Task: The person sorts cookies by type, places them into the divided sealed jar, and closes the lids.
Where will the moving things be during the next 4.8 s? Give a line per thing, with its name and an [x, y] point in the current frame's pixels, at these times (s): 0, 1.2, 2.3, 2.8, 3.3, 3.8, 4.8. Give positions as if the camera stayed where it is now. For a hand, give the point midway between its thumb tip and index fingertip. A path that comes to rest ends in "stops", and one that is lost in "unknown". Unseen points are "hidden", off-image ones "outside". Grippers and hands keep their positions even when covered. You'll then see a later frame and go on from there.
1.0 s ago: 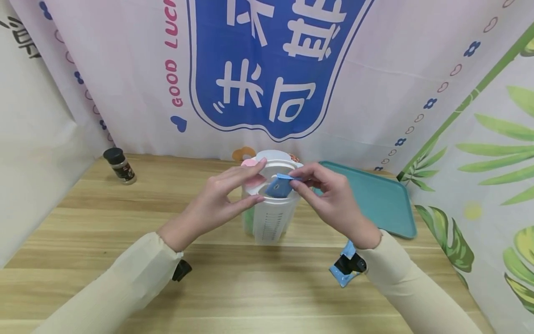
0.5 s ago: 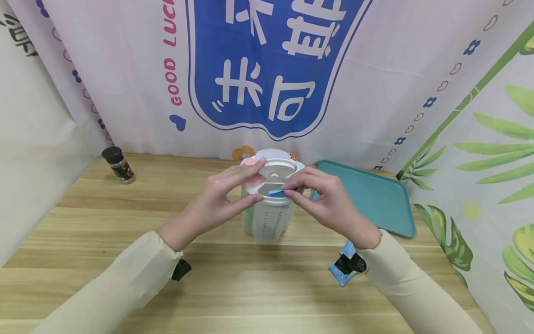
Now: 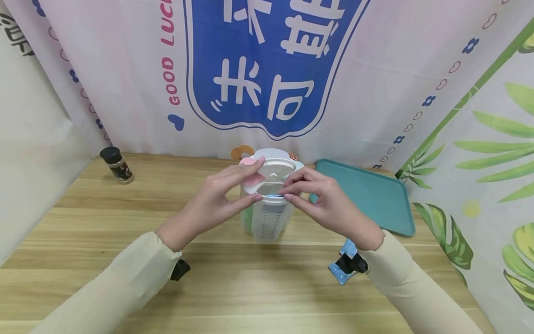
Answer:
blue cookie packet: [272, 199] [261, 230] stops
blue cookie packet: [341, 272] [341, 272] [341, 272] [340, 269] [340, 271] [331, 263] [307, 177]
right hand: [276, 198] [280, 198] [322, 248] [328, 267] [325, 268] [321, 258] [310, 174]

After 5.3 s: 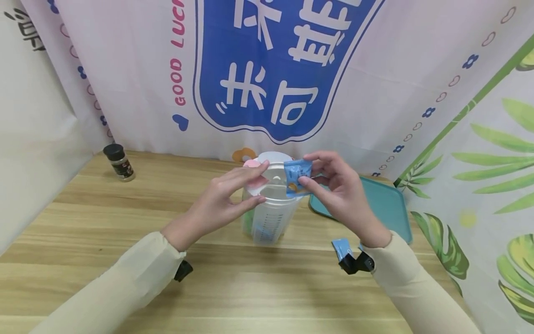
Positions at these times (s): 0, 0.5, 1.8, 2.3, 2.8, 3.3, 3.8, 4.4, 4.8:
blue cookie packet: [298, 178] [284, 183] [285, 191] [279, 197] [278, 198] hidden hidden hidden hidden
right hand: [296, 170] [284, 178] [284, 189] [281, 198] [281, 198] [282, 201] [314, 214] [333, 245] [333, 246]

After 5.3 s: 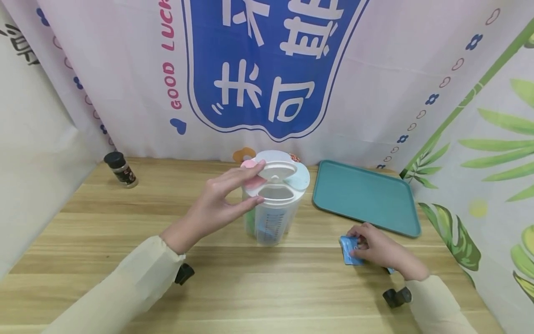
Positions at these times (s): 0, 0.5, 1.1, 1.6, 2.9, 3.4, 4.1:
blue cookie packet: [351, 250] [350, 248] [348, 227] [347, 187] [284, 185] [279, 190] [276, 196]
right hand: [340, 246] [338, 240] [341, 221] [345, 182] [282, 182] [275, 189] [275, 198]

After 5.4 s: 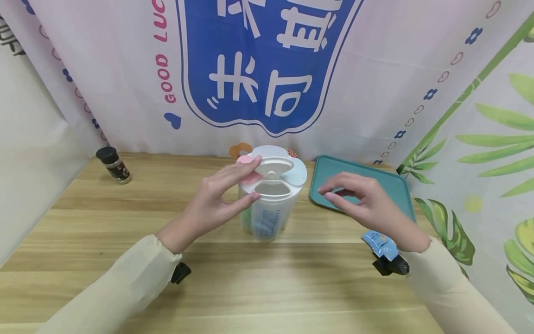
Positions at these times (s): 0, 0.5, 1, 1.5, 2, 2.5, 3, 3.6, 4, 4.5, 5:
blue cookie packet: [375, 242] [375, 242] [374, 242] [368, 238] [366, 238] [362, 241] [361, 243] [347, 223] [338, 199] [315, 181] [292, 175]
right hand: [316, 196] [343, 222] [363, 238] [361, 237] [357, 239] [354, 240] [349, 233] [340, 214] [336, 192] [317, 175] [296, 167]

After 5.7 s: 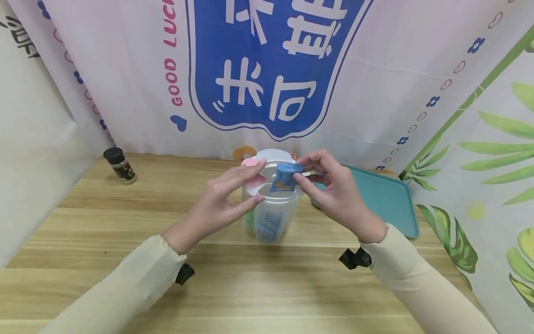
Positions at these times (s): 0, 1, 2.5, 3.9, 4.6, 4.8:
blue cookie packet: [286, 177] [279, 190] hidden hidden hidden hidden
right hand: [290, 171] [280, 184] [293, 186] [375, 263] stops

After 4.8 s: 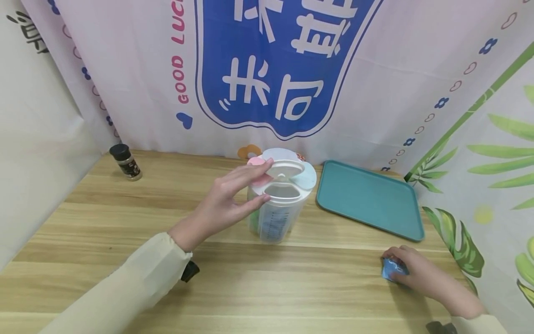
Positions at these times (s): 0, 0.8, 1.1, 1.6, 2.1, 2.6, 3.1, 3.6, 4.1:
blue cookie packet: [394, 269] [384, 256] [368, 233] [347, 190] [315, 174] [292, 179] [286, 187] [283, 191] [279, 195]
right hand: [377, 266] [368, 247] [356, 223] [344, 183] [317, 169] [292, 174] [284, 185] [281, 191] [280, 195]

